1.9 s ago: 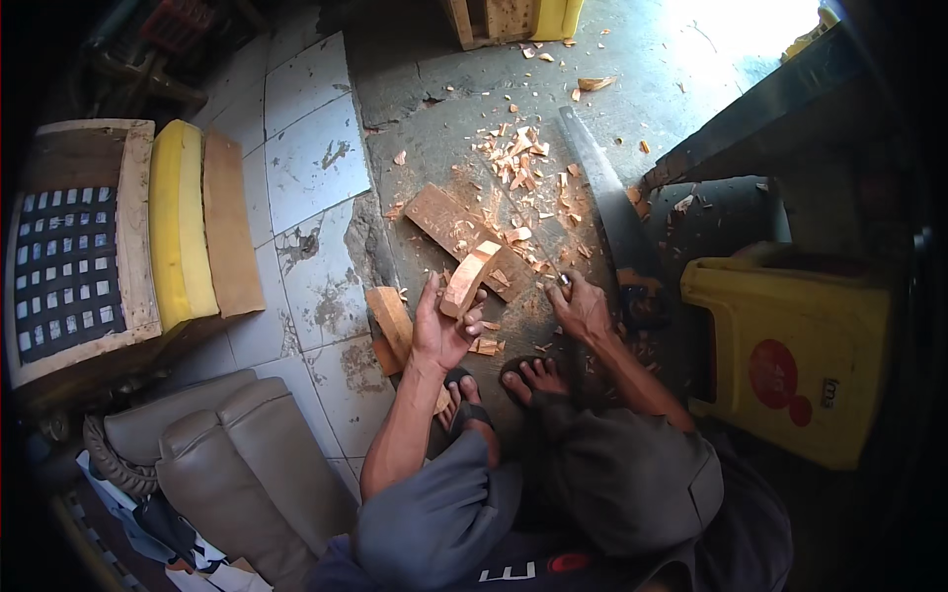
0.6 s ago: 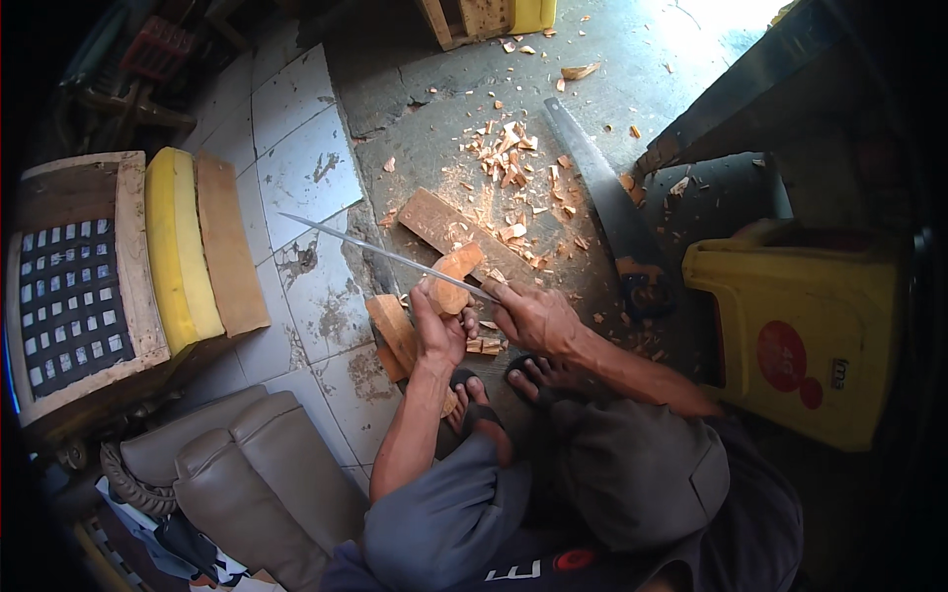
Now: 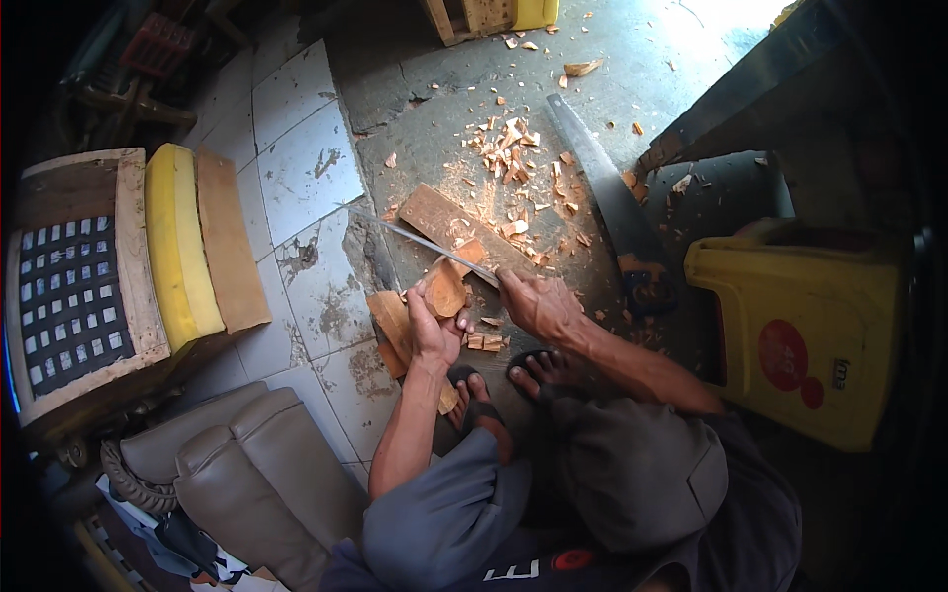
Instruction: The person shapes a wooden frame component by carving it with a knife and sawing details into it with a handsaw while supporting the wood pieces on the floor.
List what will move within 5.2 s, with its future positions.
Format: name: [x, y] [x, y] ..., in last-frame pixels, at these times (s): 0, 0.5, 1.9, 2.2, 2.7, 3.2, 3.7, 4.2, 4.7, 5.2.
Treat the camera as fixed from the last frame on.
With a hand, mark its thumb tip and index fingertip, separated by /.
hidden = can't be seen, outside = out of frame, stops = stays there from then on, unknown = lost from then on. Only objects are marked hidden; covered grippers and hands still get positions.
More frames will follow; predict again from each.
curved wooden block: [450, 280] [452, 279] [477, 279] [470, 247] [463, 258] [454, 249] stops
long knife with wooden handle: [452, 256] [457, 245] [473, 202] [482, 186] [454, 189] [422, 180] [450, 228] [473, 235] [426, 210] [458, 211]
left hand: [414, 284]/[453, 280] [421, 280]/[460, 278] [474, 309]/[484, 291] [494, 293]/[469, 257] [468, 264]/[440, 236] [445, 255]/[426, 251] [450, 248]/[429, 241] [459, 255]/[437, 248] [456, 257]/[434, 251] [450, 252]/[424, 247]
right hand: [508, 293]/[506, 280] [523, 292]/[527, 285] [498, 285]/[509, 277] [499, 274]/[496, 250] [495, 262]/[495, 245] [501, 275]/[497, 255] [511, 274]/[504, 254] [522, 279]/[519, 266] [523, 296]/[517, 278] [526, 268]/[524, 256]

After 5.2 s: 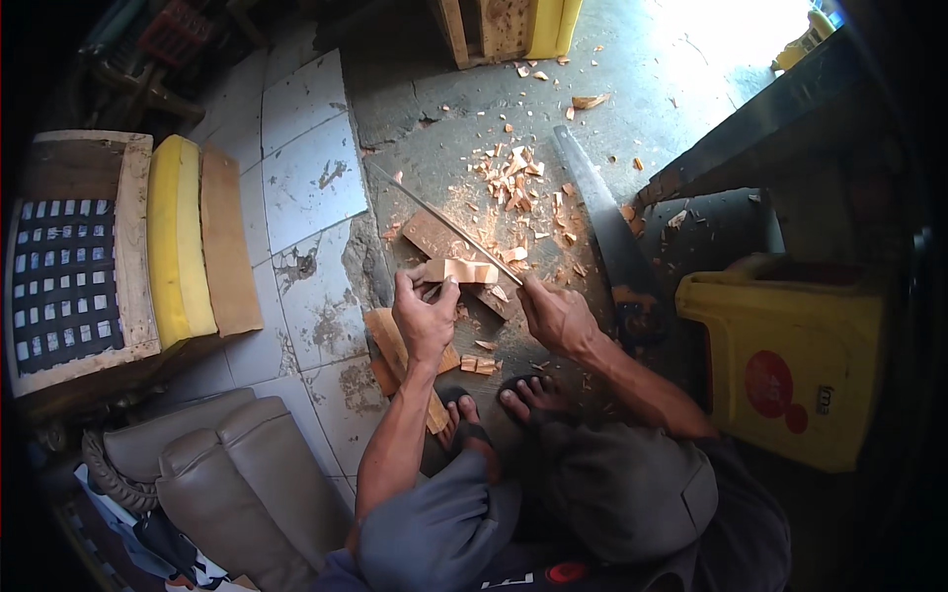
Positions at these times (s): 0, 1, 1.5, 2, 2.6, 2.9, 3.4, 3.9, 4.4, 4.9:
curved wooden block: [458, 272] [454, 278] [456, 278] [452, 285] [451, 277] [455, 281] [465, 284] [477, 282] [460, 277] [461, 276]
long knife with wooden handle: [462, 234] [462, 247] [458, 237] [495, 256] [469, 256] [440, 245] [463, 250] [494, 240] [465, 227] [464, 218]
left hand: [452, 273]/[427, 267] [435, 281]/[413, 274] [435, 287]/[415, 281] [424, 298]/[407, 292] [434, 295]/[418, 285] [453, 298]/[431, 301] [475, 285]/[452, 294] [527, 345]/[507, 338] [462, 272]/[433, 259] [456, 272]/[421, 258]
right hand: [525, 294]/[523, 282] [527, 301]/[532, 293] [524, 303]/[527, 294] [539, 304]/[539, 294] [517, 309]/[520, 301] [503, 303]/[499, 286] [520, 309]/[516, 294] [502, 311]/[516, 302] [510, 287]/[508, 265] [518, 303]/[521, 298]

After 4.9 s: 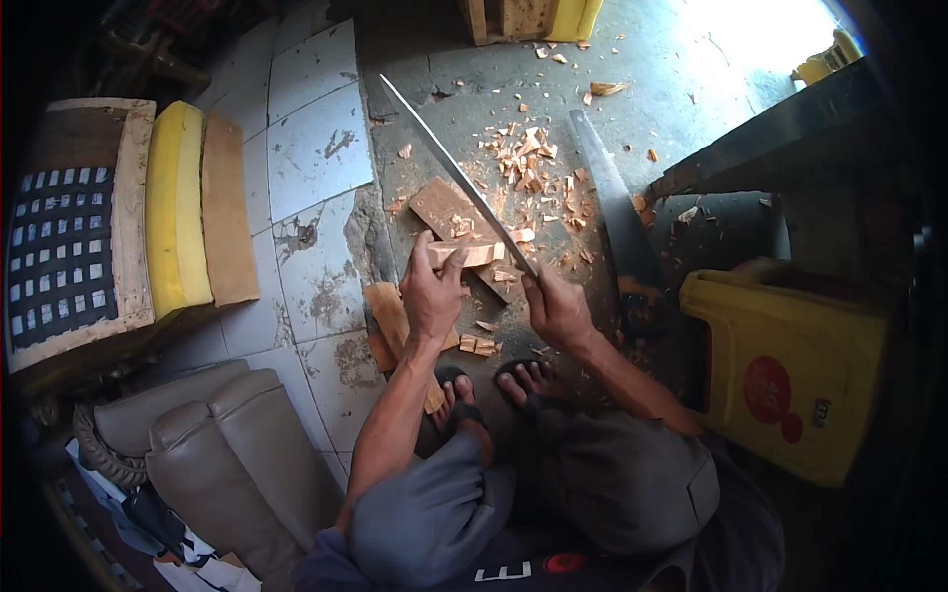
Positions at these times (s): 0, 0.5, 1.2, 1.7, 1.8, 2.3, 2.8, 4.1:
long knife with wooden handle: [474, 195] [462, 219] [459, 228] [488, 219] [478, 232] [482, 205] [459, 213] [478, 230]
left hand: [462, 250]/[426, 234] [459, 251]/[427, 240] [458, 267]/[425, 254] [458, 255]/[423, 241] [463, 263]/[428, 240] [463, 257]/[436, 248] [460, 262]/[434, 254] [460, 265]/[434, 255]

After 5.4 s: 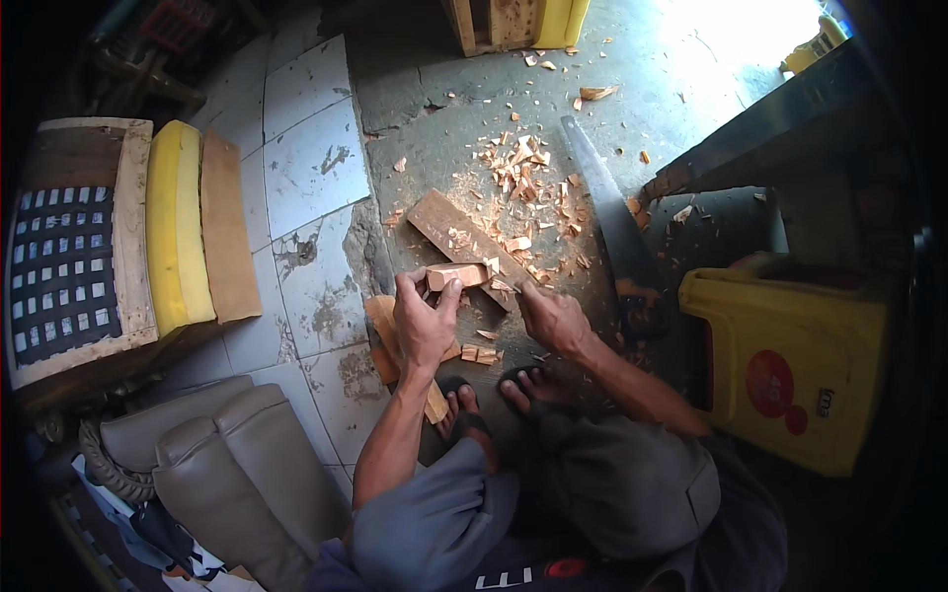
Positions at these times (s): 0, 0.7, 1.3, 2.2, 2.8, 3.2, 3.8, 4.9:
curved wooden block: [458, 275] [454, 265] [445, 279] [535, 284] [477, 278] [484, 271] [487, 303] [472, 295]
long knife with wooden handle: [481, 260] [478, 217] [500, 258] [517, 244] stops
left hand: [457, 277]/[430, 271] [438, 285]/[414, 278] [429, 288]/[408, 278] [511, 335]/[495, 305] [477, 316]/[471, 293] [454, 312]/[447, 286] [478, 315]/[477, 304] [469, 314]/[462, 299]
right hand: [522, 298]/[523, 289] [531, 289]/[537, 282] [539, 302]/[543, 297] [547, 234]/[522, 234] [528, 279]/[506, 283] [513, 293]/[500, 274] [545, 255]/[539, 249] [535, 304]/[527, 301]

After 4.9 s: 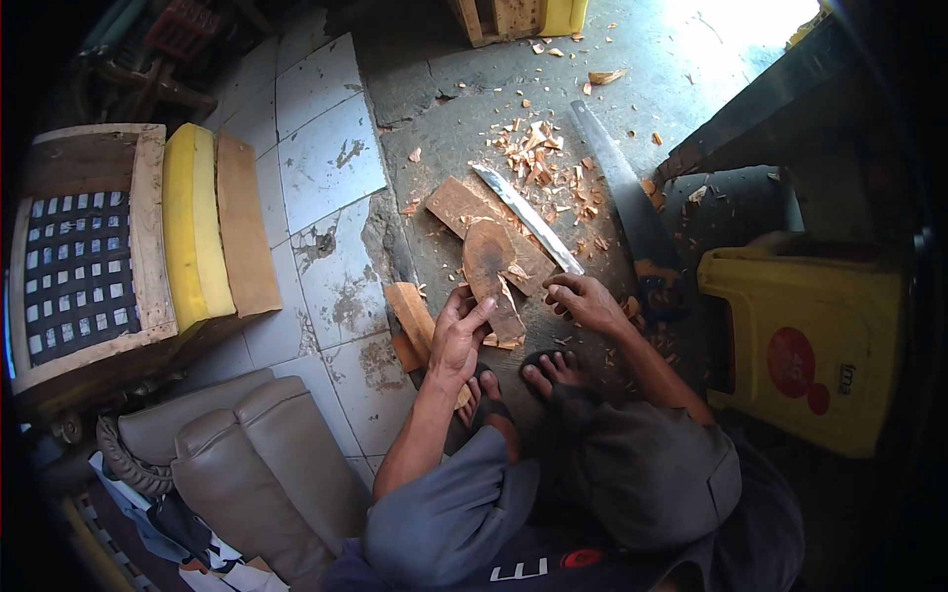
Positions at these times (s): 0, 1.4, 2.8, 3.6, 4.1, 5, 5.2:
curved wooden block: [492, 278] [514, 262] stops
long knife with wooden handle: [536, 226] [536, 226] [447, 218] [454, 221] [455, 218] [455, 220] [450, 225]
left hand: [489, 299]/[482, 285] [493, 248]/[497, 233] [438, 222]/[431, 225] [430, 231]/[425, 231] stops
right hand: [555, 288]/[547, 286] [599, 307]/[606, 283] [539, 278]/[547, 252] [538, 280]/[543, 254] [538, 279]/[543, 253] [540, 278]/[543, 251] [550, 279]/[549, 254]

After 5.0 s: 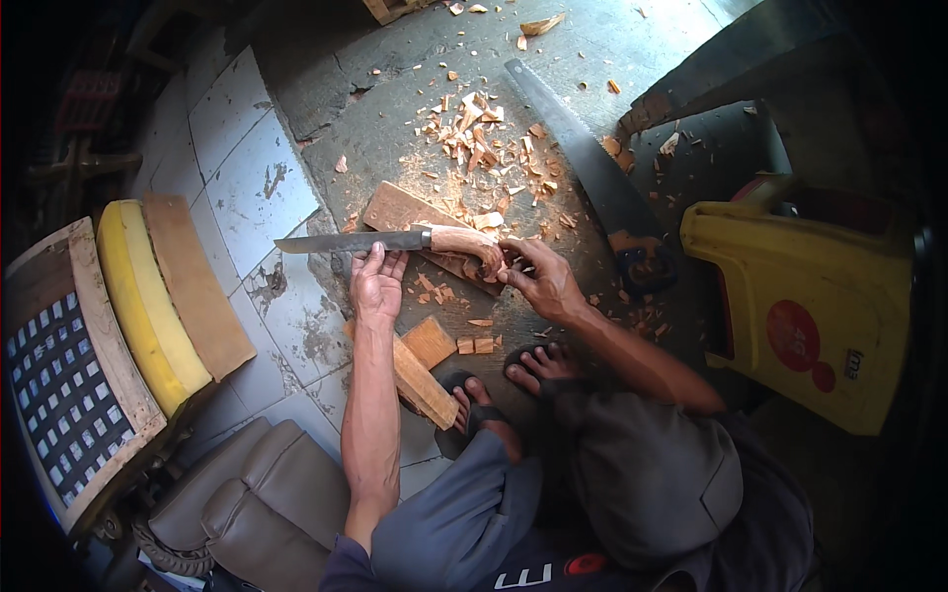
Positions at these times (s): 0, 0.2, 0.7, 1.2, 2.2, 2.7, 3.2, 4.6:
long knife with wooden handle: [393, 241] [391, 241] [394, 241] [393, 240] [393, 239] [392, 240] [392, 239] [454, 222]
left hand: [376, 244]/[369, 244] [376, 245]/[368, 244] [375, 245]/[369, 240] [376, 243]/[368, 241] [377, 243]/[369, 240] [376, 244]/[368, 240] [377, 244]/[368, 241] [462, 281]/[450, 277]
right hand: [505, 275]/[502, 244] [516, 273]/[509, 245] [531, 271]/[523, 248] [530, 272]/[522, 254] [529, 276]/[522, 260] [531, 277]/[522, 261] [529, 278]/[522, 263] [522, 296]/[529, 280]

